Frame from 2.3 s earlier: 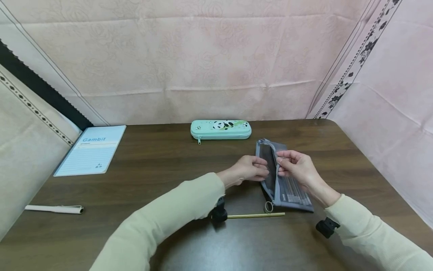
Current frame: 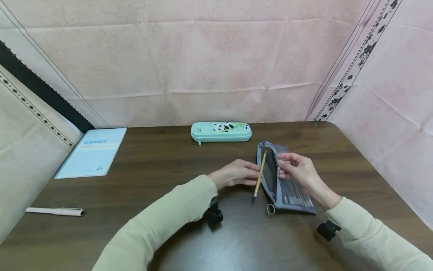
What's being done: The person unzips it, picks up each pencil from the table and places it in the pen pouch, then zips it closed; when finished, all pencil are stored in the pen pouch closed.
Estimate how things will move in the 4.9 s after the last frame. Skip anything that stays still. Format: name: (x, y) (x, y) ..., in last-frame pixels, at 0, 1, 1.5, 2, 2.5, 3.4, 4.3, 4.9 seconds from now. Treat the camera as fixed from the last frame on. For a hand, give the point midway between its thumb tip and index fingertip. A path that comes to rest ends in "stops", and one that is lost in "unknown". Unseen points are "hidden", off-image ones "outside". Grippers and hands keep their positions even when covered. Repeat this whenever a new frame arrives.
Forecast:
grey mesh pen pouch: (284, 180) (284, 181) (284, 185) (278, 191) (271, 189) (245, 172) (240, 170) (240, 170)
yellow pencil: (260, 175) (274, 169) (276, 177) (272, 182) (268, 187) (242, 172) stops
left hand: (260, 173) (269, 172) (238, 150) (244, 164) (236, 169) (211, 165) (205, 155) (277, 205)
right hand: (277, 159) (276, 160) (276, 166) (269, 185) (284, 184) (279, 177) (274, 176) (274, 176)

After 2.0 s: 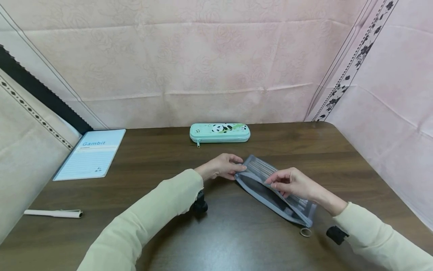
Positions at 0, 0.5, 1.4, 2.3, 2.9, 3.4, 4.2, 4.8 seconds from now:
grey mesh pen pouch: (276, 191) (269, 189) (244, 173) (239, 171) (239, 171) (239, 171) (239, 172) (242, 170)
yellow pencil: (270, 182) (267, 187) (241, 172) stops
left hand: (243, 165) (234, 169) (210, 166) (203, 156) (275, 205) (278, 201) (271, 193) (249, 190)
right hand: (267, 186) (282, 184) (278, 177) (273, 176) stops

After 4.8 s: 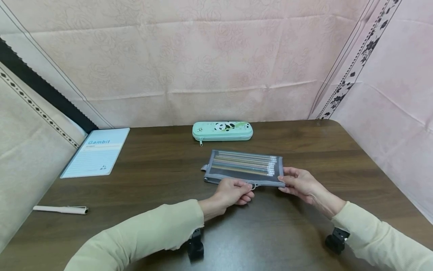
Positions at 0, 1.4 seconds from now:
left hand: (251, 188) (204, 187)

